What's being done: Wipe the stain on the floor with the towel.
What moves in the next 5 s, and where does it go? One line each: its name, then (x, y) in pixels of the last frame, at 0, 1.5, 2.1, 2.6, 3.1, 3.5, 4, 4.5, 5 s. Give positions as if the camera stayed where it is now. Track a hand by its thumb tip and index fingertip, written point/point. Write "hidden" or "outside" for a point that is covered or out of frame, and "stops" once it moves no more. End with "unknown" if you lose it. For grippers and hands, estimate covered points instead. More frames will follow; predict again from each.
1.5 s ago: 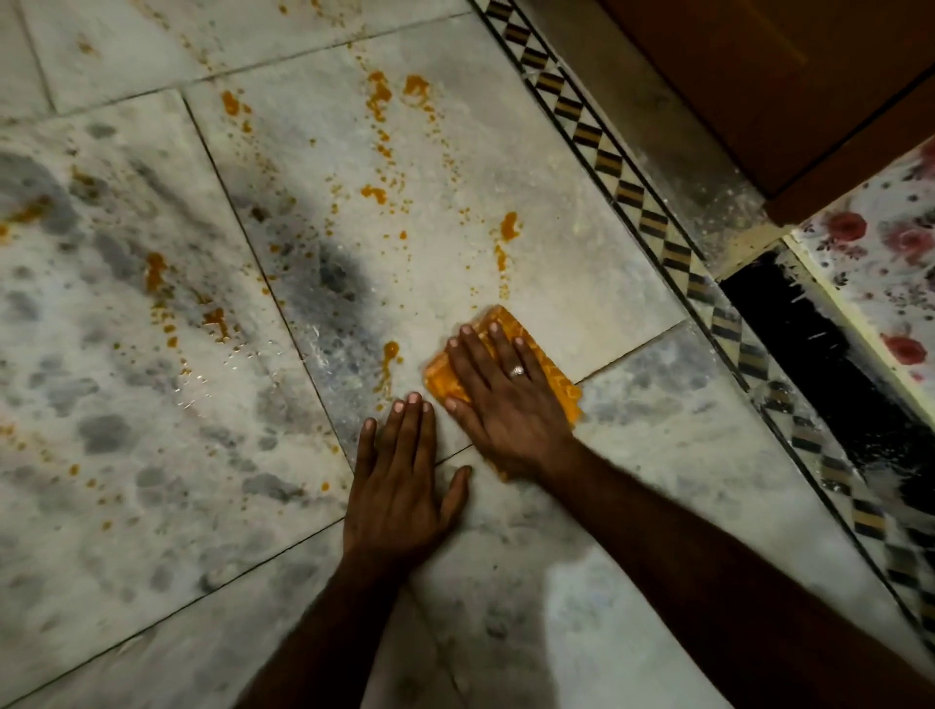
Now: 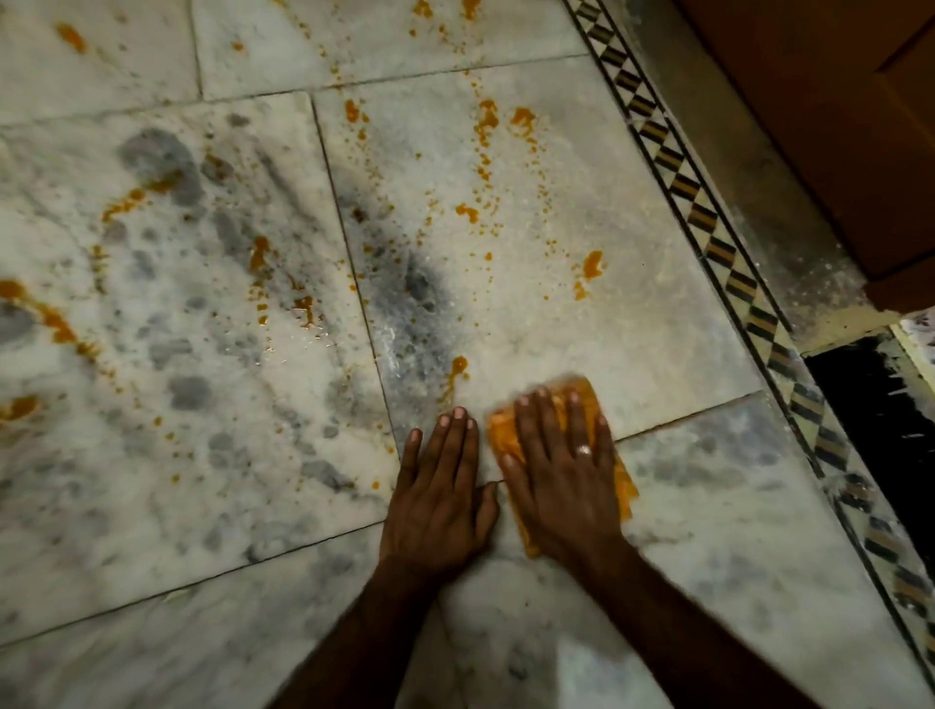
orange towel: (562, 465) (365, 497) (423, 490) (334, 362) (204, 486) (273, 397) (59, 479) (79, 524) (85, 433)
left hand: (486, 481)/(465, 421) (278, 505)/(232, 462) (208, 513)/(148, 474) (186, 522)/(128, 486) (145, 532)/(88, 503) (63, 563)/outside outside outside outside
right hand: (511, 457)/(528, 405) (329, 513)/(317, 451) (397, 485)/(410, 430) (306, 370)/(313, 321) (182, 516)/(165, 459) (260, 393)/(274, 338) (44, 509)/(35, 459) (94, 564)/(67, 511) (100, 440)/(110, 377)

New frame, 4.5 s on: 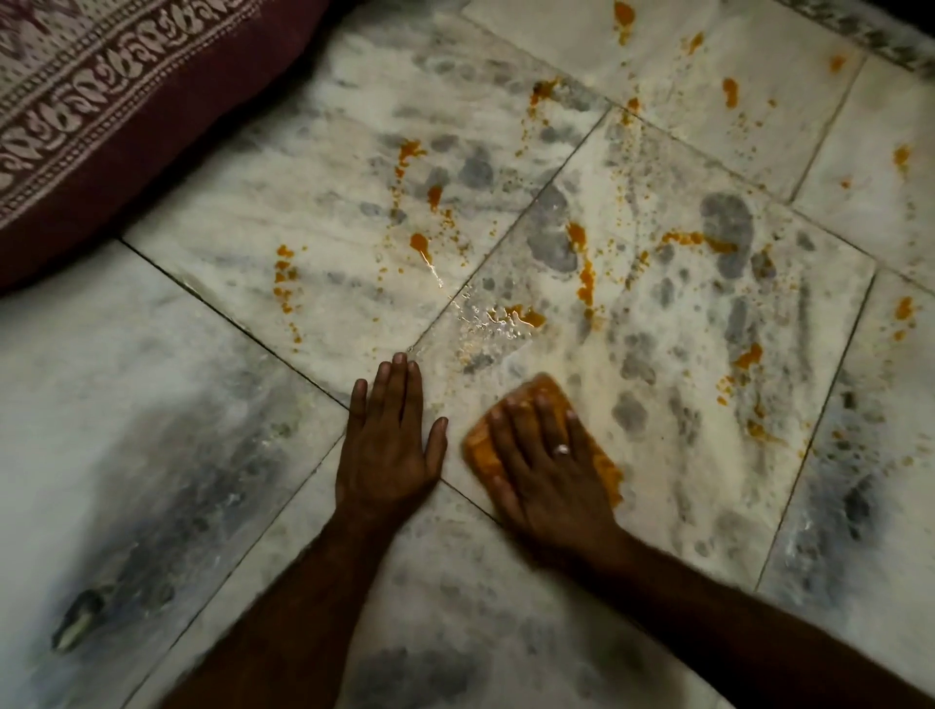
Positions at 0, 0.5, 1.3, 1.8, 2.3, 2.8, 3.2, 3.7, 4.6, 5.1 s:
orange towel: (542, 456) (594, 407) (552, 368) (420, 311) (418, 379) (454, 350) (331, 300) (396, 316) (357, 258) (486, 279)
left hand: (434, 416)/(403, 363) (431, 413)/(400, 362) (361, 350)/(321, 316) (311, 345)/(267, 317) (331, 342)/(293, 309) (255, 299)/(214, 275) (242, 301)/(203, 286) (267, 300)/(232, 275) (299, 293)/(273, 264) (390, 243)/(374, 209)
right hand: (496, 470)/(501, 414) (560, 392)/(590, 352) (514, 355)/(538, 314) (378, 322)/(377, 275) (371, 391)/(378, 341) (414, 349)/(430, 301) (280, 320)/(273, 281) (356, 322)/(361, 271) (312, 255)/(315, 218) (454, 269)/(475, 231)

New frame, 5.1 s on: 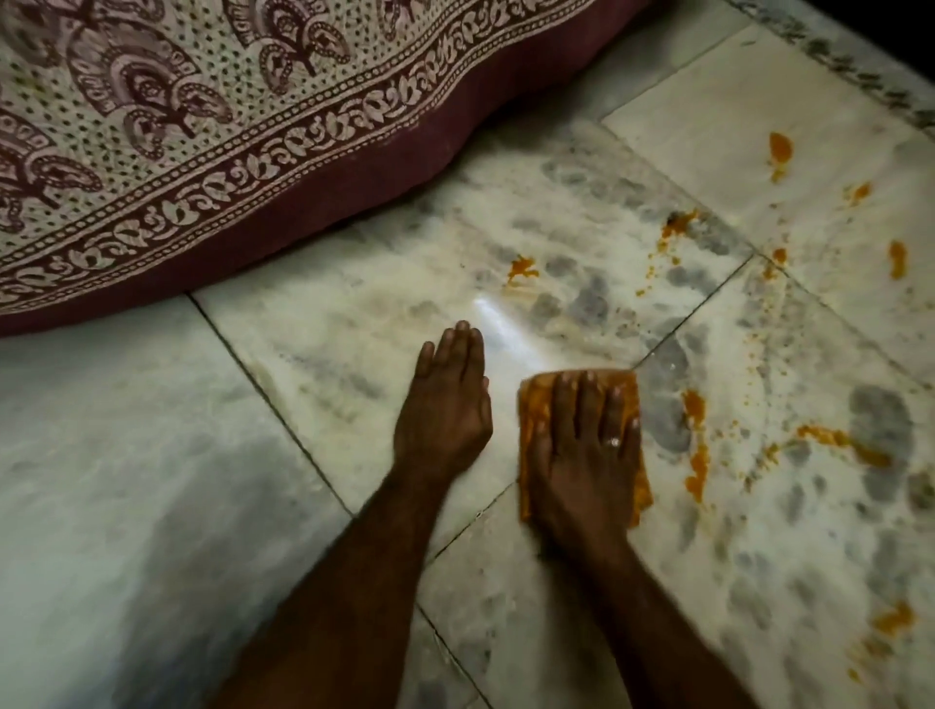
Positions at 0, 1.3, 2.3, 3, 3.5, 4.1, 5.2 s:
orange towel: (583, 446) (685, 451) (578, 426) (524, 355) (605, 289) (644, 305) (757, 579)
left hand: (481, 378)/(470, 332) (494, 384)/(476, 337) (481, 346)/(454, 306) (458, 336)/(433, 296) (467, 340)/(442, 305) (471, 344)/(441, 307) (618, 415)/(612, 368)
right hand: (547, 426)/(578, 383) (655, 428)/(691, 393) (534, 409)/(558, 366) (479, 355)/(484, 308) (573, 268)/(588, 240) (619, 277)/(633, 256) (725, 539)/(776, 517)

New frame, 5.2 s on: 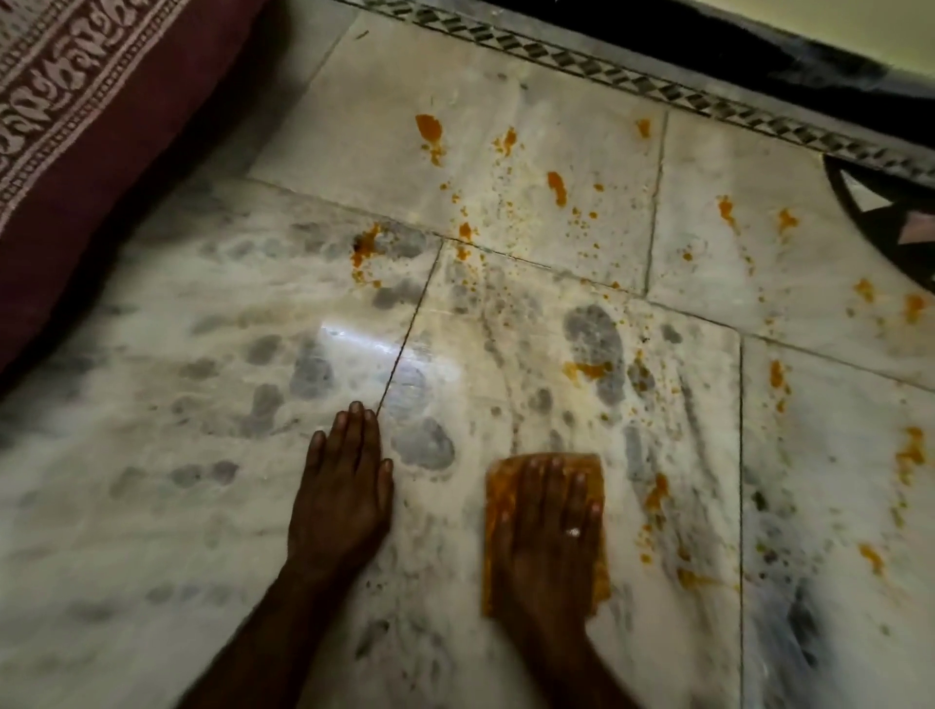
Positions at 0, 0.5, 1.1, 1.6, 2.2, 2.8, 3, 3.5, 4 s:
orange towel: (546, 537) (559, 401) (570, 473) (655, 654) (767, 644) (744, 499) (767, 633) (798, 570) (786, 645)
left hand: (382, 464)/(363, 418) (409, 435)/(398, 388) (477, 464)/(463, 410) (594, 548)/(591, 493) (590, 529)/(573, 476) (585, 525)/(566, 473) (586, 525)/(566, 475) (707, 559)/(686, 504) (732, 576)/(727, 520)
right hand: (513, 517)/(543, 472) (530, 383)/(549, 350) (539, 458)/(557, 416) (622, 618)/(656, 574) (737, 609)/(773, 577) (721, 474)/(740, 440) (739, 601)/(771, 571) (779, 548)/(797, 510) (752, 618)/(783, 568)

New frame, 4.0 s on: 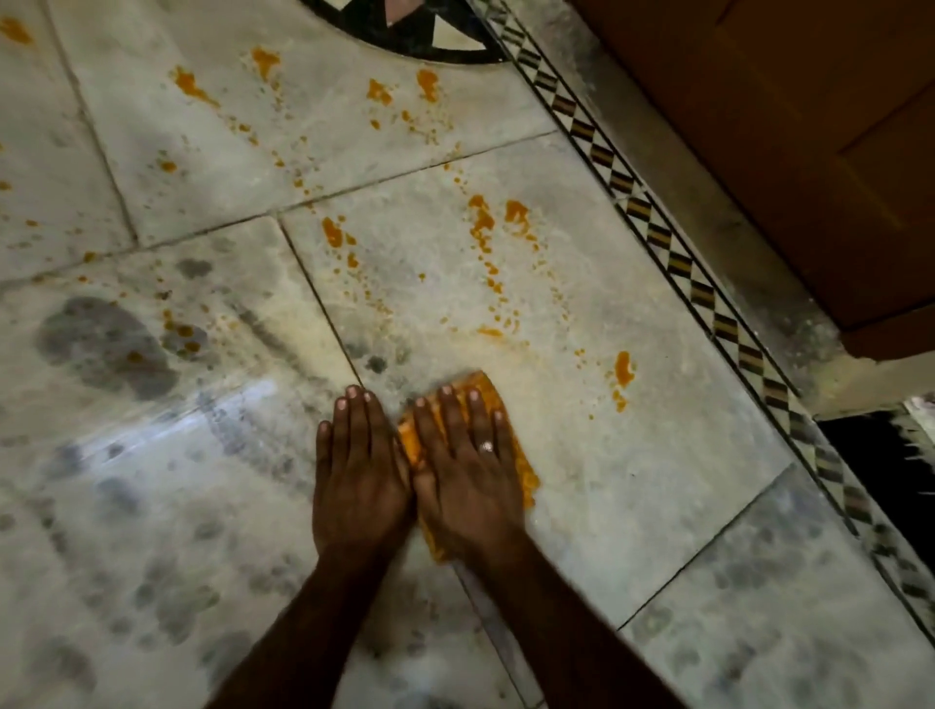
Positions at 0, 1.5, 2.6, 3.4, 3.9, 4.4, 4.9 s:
orange towel: (467, 460) (534, 400) (650, 380) (552, 306) (541, 319) (525, 334) (569, 271)
left hand: (389, 450)/(363, 403) (458, 402)/(431, 357) (462, 401)/(430, 360) (461, 405)/(430, 359) (460, 401)/(431, 359) (460, 397)/(426, 358) (454, 378)/(407, 346)
right hand: (422, 469)/(426, 405) (501, 391)/(507, 346) (620, 368)/(633, 334) (631, 319)/(600, 282) (547, 359)/(511, 324) (510, 365)/(485, 333) (552, 299)/(535, 248)

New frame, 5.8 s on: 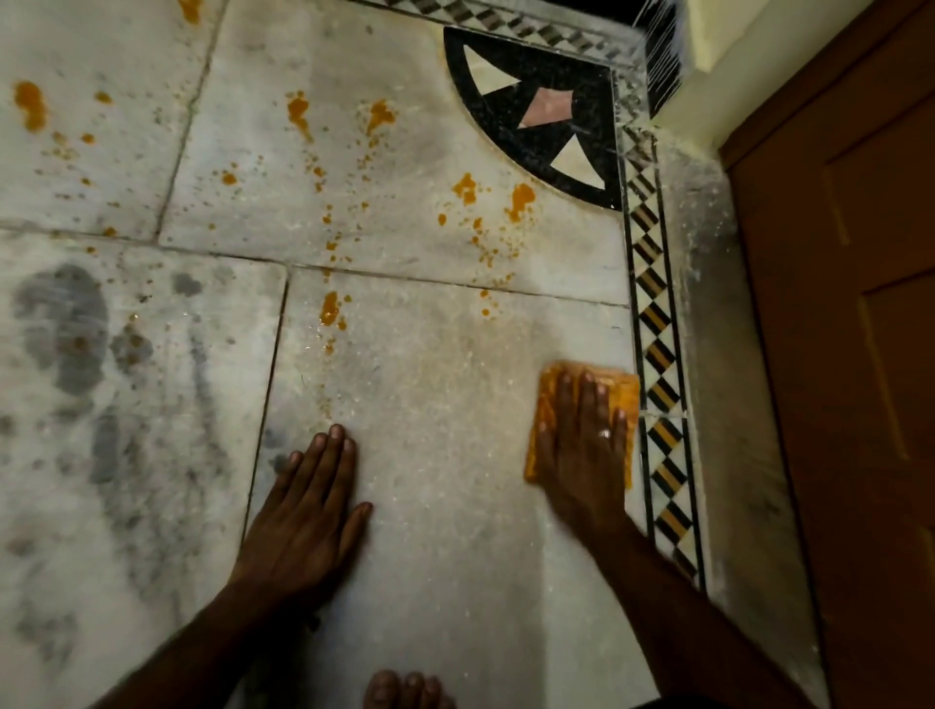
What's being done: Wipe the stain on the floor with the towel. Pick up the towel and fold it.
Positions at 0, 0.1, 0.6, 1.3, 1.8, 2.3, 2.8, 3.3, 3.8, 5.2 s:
orange towel: (583, 427) (567, 477) (477, 364) (339, 370) (334, 399) (468, 302) (484, 422) (376, 299) (395, 460) (261, 370)
left hand: (363, 503)/(343, 442) (362, 503)/(343, 441) (363, 490)/(347, 434) (258, 442)/(231, 398) (260, 441)/(238, 393) (291, 414)/(272, 367) (291, 415)/(270, 367) (242, 445)/(215, 396) (264, 451)/(243, 416) (275, 248)/(267, 271)
right hand: (549, 426)/(574, 382) (532, 481)/(557, 437) (443, 382)/(440, 333) (307, 406)/(286, 358) (297, 442)/(281, 387) (432, 308)/(444, 262) (451, 434)/(469, 388) (336, 323)/(334, 276) (321, 548)/(355, 436) (357, 284)/(323, 283)

